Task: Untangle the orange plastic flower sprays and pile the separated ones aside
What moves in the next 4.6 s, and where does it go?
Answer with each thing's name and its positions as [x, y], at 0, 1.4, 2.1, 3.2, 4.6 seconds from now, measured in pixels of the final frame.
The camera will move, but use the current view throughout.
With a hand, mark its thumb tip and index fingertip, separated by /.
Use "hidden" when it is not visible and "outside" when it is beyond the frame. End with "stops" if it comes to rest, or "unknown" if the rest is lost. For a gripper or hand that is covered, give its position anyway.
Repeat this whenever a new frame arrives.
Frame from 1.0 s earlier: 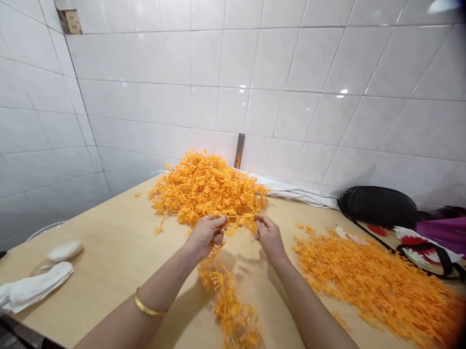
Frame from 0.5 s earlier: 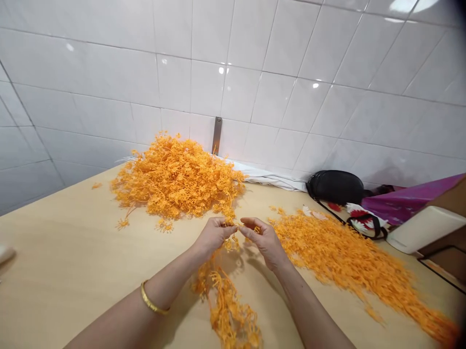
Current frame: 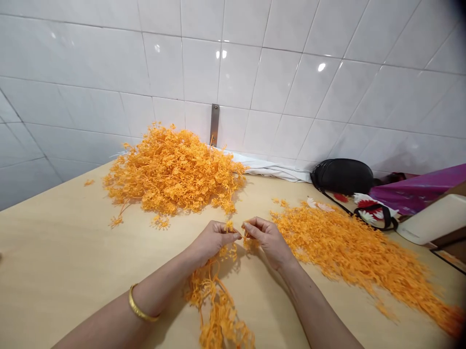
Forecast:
left hand: [245, 236]/[244, 241] [245, 251]/[245, 252] [235, 228]/[235, 237] [240, 238]/[235, 250] [244, 229]/[244, 243]
right hand: [245, 224]/[244, 230] [231, 236]/[230, 238] [286, 206]/[290, 212] [245, 224]/[246, 233] [241, 221]/[244, 230]

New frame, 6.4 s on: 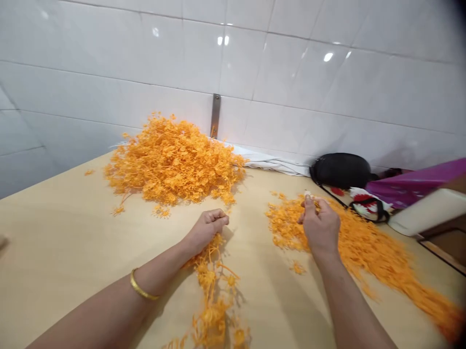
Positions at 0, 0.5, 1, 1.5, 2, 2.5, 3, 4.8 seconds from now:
orange plastic flower spray bunch: [214, 294] [213, 287] [217, 283] [217, 276] [228, 279] [230, 286] [229, 276] [227, 274]
left hand: [233, 219]/[228, 227] [236, 225]/[236, 229] [235, 208]/[232, 220] [229, 204]/[229, 215] [240, 225]/[233, 225] [241, 228]/[235, 234] [231, 212]/[226, 216] [223, 206]/[220, 211]
right hand: [298, 204]/[295, 212] [325, 245]/[328, 223] [295, 224]/[296, 216] [231, 214]/[228, 218] [246, 208]/[234, 215] [238, 215]/[240, 224] [295, 201]/[293, 205] [295, 206]/[295, 201]

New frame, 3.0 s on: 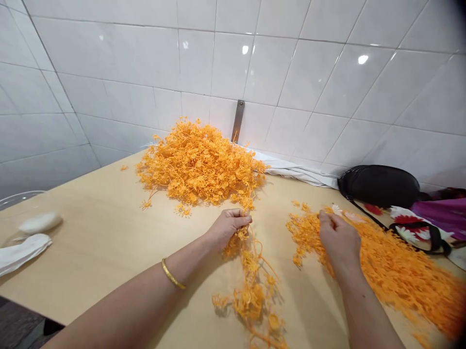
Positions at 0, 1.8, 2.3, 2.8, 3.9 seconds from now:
orange plastic flower spray bunch: [249, 286] [248, 283] [239, 283] [204, 274] [224, 279]
left hand: [253, 219]/[247, 222] [245, 211]/[242, 216] [241, 204]/[244, 210] [235, 191]/[240, 210] [267, 230]/[261, 235]
right hand: [323, 214]/[320, 218] [322, 219]/[322, 214] [248, 243]/[237, 225] unknown

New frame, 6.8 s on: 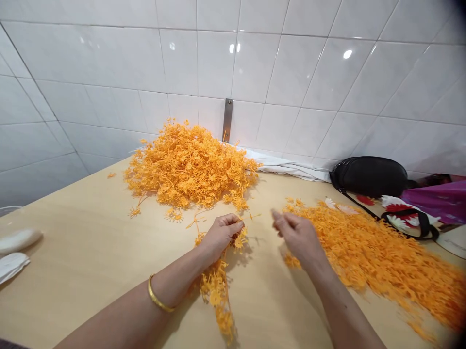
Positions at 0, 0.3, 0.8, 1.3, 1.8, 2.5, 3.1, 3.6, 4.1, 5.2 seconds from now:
orange plastic flower spray bunch: [217, 281] [219, 280] [218, 285] [234, 276] [231, 280] [242, 282] [252, 283] [239, 285] [244, 281] [242, 269]
left hand: [248, 223]/[241, 230] [248, 220]/[244, 230] [249, 221]/[244, 235] [252, 210]/[250, 217] [262, 233]/[257, 238] [270, 225]/[271, 234] [277, 222]/[276, 240] [247, 206]/[258, 226] [233, 200]/[247, 214] [256, 228]/[250, 235]
right hand: [273, 215]/[276, 229] [242, 229]/[247, 238] [297, 208]/[296, 217] [260, 221]/[262, 222] [264, 216]/[270, 225] [280, 205]/[279, 214] [283, 202]/[284, 212] [330, 211]/[353, 202] [246, 241]/[235, 235] [340, 209]/[335, 208]

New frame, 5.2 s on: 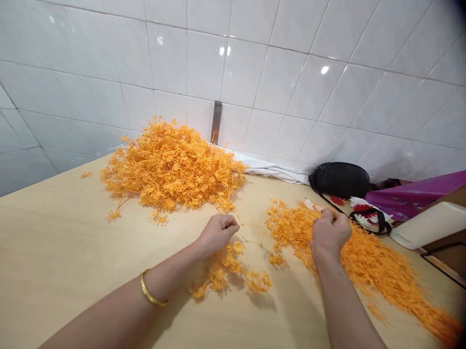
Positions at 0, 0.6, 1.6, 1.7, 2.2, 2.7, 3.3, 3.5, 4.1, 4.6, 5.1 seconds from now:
orange plastic flower spray bunch: [229, 269] [234, 265] [239, 237] [239, 237] [252, 248] [265, 249] [252, 255] [247, 253] [228, 241] [229, 243] [226, 244]
left hand: [242, 229]/[237, 236] [232, 207]/[231, 221] [231, 212]/[228, 218] [231, 212]/[226, 218] [235, 215]/[236, 218] [231, 234]/[230, 243] [237, 216]/[242, 219] [244, 230]/[242, 238] [237, 227]/[235, 225] [241, 230]/[239, 225] [240, 225]/[232, 225]
right hand: [317, 209]/[313, 208] [230, 239]/[238, 247] [269, 212]/[268, 215] [269, 213]/[269, 215] [251, 218]/[251, 228] [261, 212]/[264, 224] [247, 225]/[247, 227] [248, 223]/[248, 223] [244, 231]/[243, 228] [241, 230]/[248, 232] [245, 225]/[245, 228]

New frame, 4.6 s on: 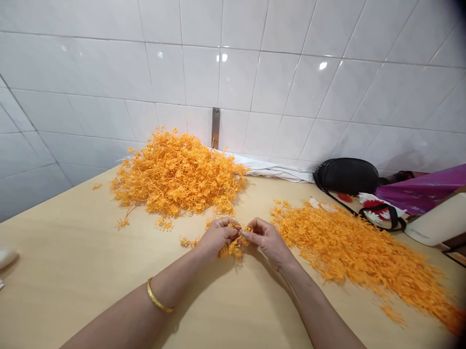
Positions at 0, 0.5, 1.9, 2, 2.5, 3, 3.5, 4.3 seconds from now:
orange plastic flower spray bunch: [232, 245] [229, 247] [224, 248] [223, 248] [226, 252] [226, 260] [235, 246] [243, 244]
left hand: [243, 232]/[241, 227] [242, 227]/[234, 227] [241, 231]/[237, 229] [242, 231]/[237, 230] [244, 233]/[238, 235] [247, 238]/[242, 237] [236, 216]/[240, 220] [239, 225]/[236, 225]
right hand: [243, 232]/[250, 234] [246, 228]/[247, 231] [243, 219]/[244, 227] [246, 216]/[241, 223] [241, 224]/[246, 233] [284, 208]/[279, 215] [273, 214]/[270, 218] [243, 227]/[247, 233]

